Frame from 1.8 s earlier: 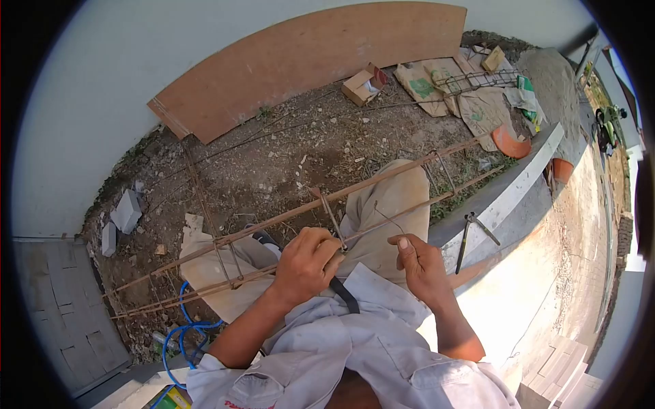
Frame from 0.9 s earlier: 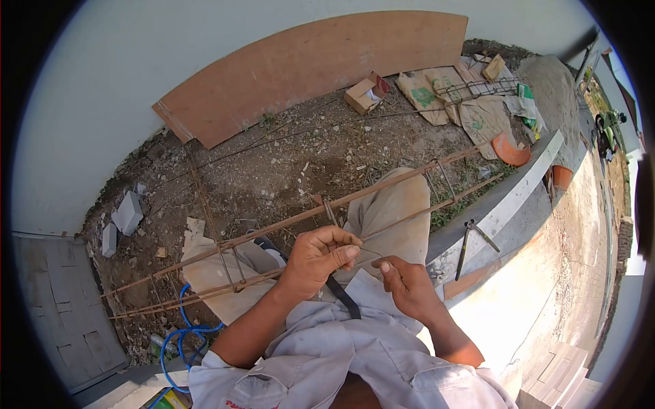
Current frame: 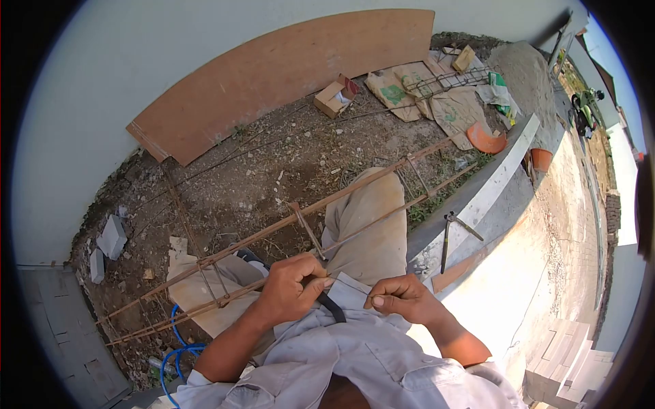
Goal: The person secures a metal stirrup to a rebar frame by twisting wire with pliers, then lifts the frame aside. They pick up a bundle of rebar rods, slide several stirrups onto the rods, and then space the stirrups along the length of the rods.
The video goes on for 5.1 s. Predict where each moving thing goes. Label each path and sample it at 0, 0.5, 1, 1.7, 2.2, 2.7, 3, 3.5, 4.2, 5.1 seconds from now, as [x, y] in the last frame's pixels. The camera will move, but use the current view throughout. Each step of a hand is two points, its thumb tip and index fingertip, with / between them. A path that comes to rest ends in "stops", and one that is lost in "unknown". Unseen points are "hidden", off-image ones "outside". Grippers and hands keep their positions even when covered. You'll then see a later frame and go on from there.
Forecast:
thin tie wire: [353, 288] [383, 269] [353, 310] [339, 272] [377, 246] [334, 276] [330, 267] [332, 263] stops
left hand: [328, 281]/[320, 279] [360, 285]/[352, 279] [335, 302]/[332, 298] [317, 277]/[312, 276] [297, 268]/[295, 266] [311, 267]/[305, 258] [322, 259]/[317, 259] [327, 255]/[320, 255] stops
right hand: [374, 303]/[369, 310] [396, 272]/[398, 261] [372, 323]/[365, 324] [363, 278]/[360, 277] [384, 267]/[384, 265] [335, 280]/[334, 275] [336, 275]/[333, 270] [342, 272]/[339, 270] [340, 268]/[339, 267] [335, 265]/[340, 264]

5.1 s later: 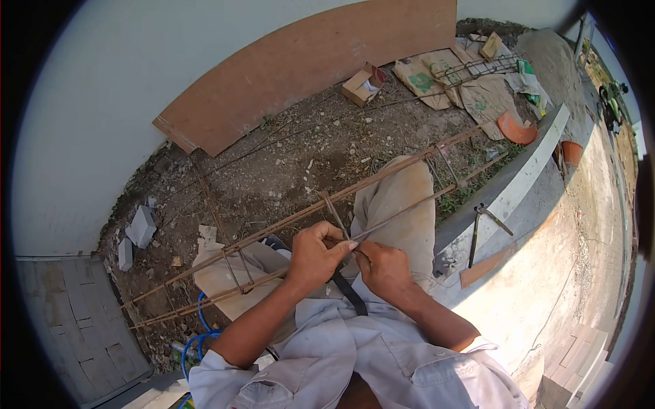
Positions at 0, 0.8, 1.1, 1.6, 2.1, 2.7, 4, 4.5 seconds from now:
thin tie wire: [358, 252] [355, 236] [367, 251] [359, 245] [361, 266] [362, 264] [397, 290] [366, 275]
right hand: [359, 255]/[365, 254] [364, 230]/[376, 229] [379, 256]/[377, 239] [371, 254]/[363, 220] [359, 292]/[368, 273] [376, 286]/[374, 270] [433, 342]/[435, 354] [366, 295]/[381, 256]

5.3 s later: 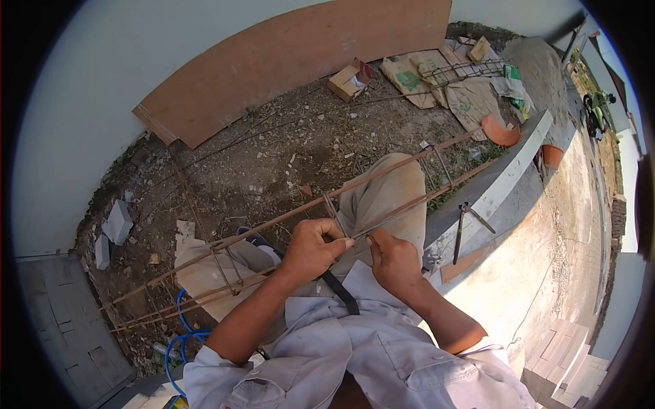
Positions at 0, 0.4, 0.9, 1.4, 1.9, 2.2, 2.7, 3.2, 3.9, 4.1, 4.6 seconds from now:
long-handled metal pliers: [468, 220] [468, 220] [468, 220] [468, 220] [468, 220] [463, 227] [439, 258] [388, 256] [390, 257] [380, 261] [375, 280]
thin tie wire: [362, 236] [366, 273] [398, 284] [423, 291] [414, 290] [381, 273] [380, 279] [373, 272] [374, 270] [371, 269] [337, 247]
left hand: [349, 244]/[341, 246] [348, 245]/[338, 247] [352, 245]/[342, 245] [349, 244]/[341, 245] [348, 247]/[340, 247] [329, 252]/[332, 246] [343, 244]/[335, 241] [348, 226]/[348, 234] [351, 226]/[348, 232] [350, 225]/[347, 233] [333, 242]/[332, 227]
right hand: [370, 245]/[374, 242] [381, 286]/[376, 299] [428, 317]/[430, 327] [469, 313]/[465, 321] [456, 238]/[485, 211] [455, 239]/[473, 214] [431, 279]/[428, 269] [416, 271]/[408, 237] [411, 274]/[406, 237] [410, 275]/[396, 242] [374, 314]/[388, 307]

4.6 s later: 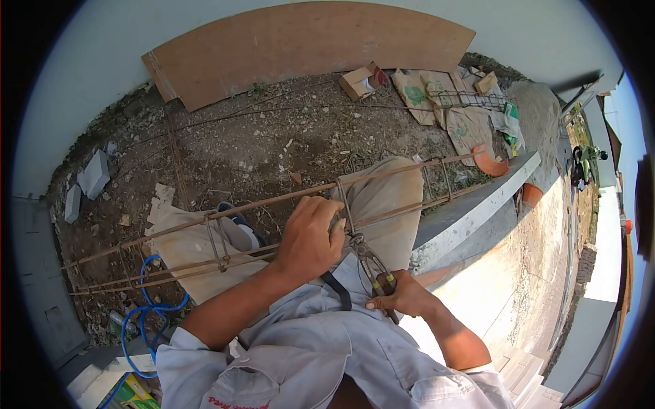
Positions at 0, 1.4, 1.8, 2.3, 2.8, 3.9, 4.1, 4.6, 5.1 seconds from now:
long-handled metal pliers: [374, 272] [383, 266] [380, 270] [382, 272] [384, 268] [386, 272] [380, 276] [391, 279] [402, 262]
thin tie wire: [348, 233] hidden hidden hidden hidden hidden hidden [399, 231] [401, 245]
left hand: [346, 227]/[346, 213] [388, 270]/[387, 261] [390, 280]/[395, 266] [392, 280]/[402, 261] [389, 286]/[383, 280] [393, 279]/[387, 274] [384, 284]/[385, 275] [398, 262]/[404, 237] [392, 244]/[393, 247]
right hand: [367, 307]/[380, 301] [386, 301]/[398, 291] [388, 297]/[386, 308] [395, 293]/[390, 303] [381, 307]/[398, 291] [387, 303]/[398, 294] [384, 320]/[389, 311] [393, 294]/[397, 301] [403, 281]/[393, 265]

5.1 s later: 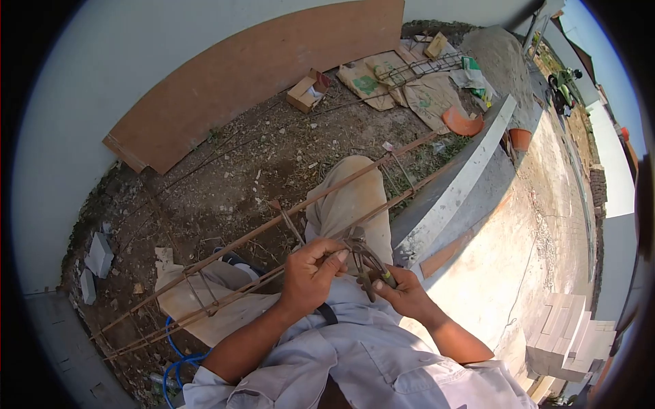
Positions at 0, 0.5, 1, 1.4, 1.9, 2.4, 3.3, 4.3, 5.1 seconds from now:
long-handled metal pliers: [368, 264] [449, 212] [440, 220] [433, 222] stops
thin tie wire: [354, 251] [389, 289] [367, 266] [358, 255] [338, 273] hidden hidden [309, 268] [310, 263]
left hand: [343, 253]/[346, 254] [365, 271]/[367, 269] [341, 246]/[347, 243] [336, 242]/[344, 238] [325, 279]/[322, 272] [257, 271]/[237, 236] [253, 278]/[252, 270] [292, 268]/[281, 242] [305, 254]/[297, 251]
right hand: [372, 284]/[362, 269] [457, 230]/[438, 202] [435, 234]/[448, 223] [361, 271]/[354, 253] [352, 281]/[350, 276] [387, 200]/[388, 192] [371, 203]/[376, 202] [316, 270]/[310, 279] [311, 271]/[306, 284]

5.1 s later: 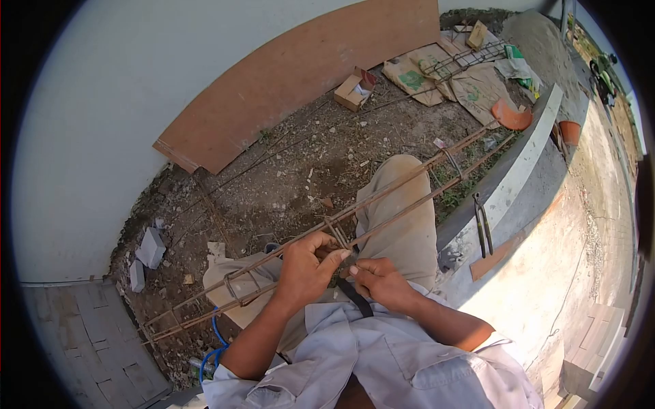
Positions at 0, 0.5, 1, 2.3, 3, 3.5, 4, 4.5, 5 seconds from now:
thin tie wire: [350, 262] [354, 262] [356, 242] [364, 239] [361, 265] [350, 277] [364, 269] [399, 282] [397, 284]
right hand: [352, 270]/[346, 282] [359, 269]/[360, 276] [379, 247]/[378, 243] [370, 250]/[364, 231] [374, 284]/[373, 274] [356, 302]/[351, 295] [377, 290]/[377, 284] [441, 316]/[438, 316] [472, 260]/[477, 256]

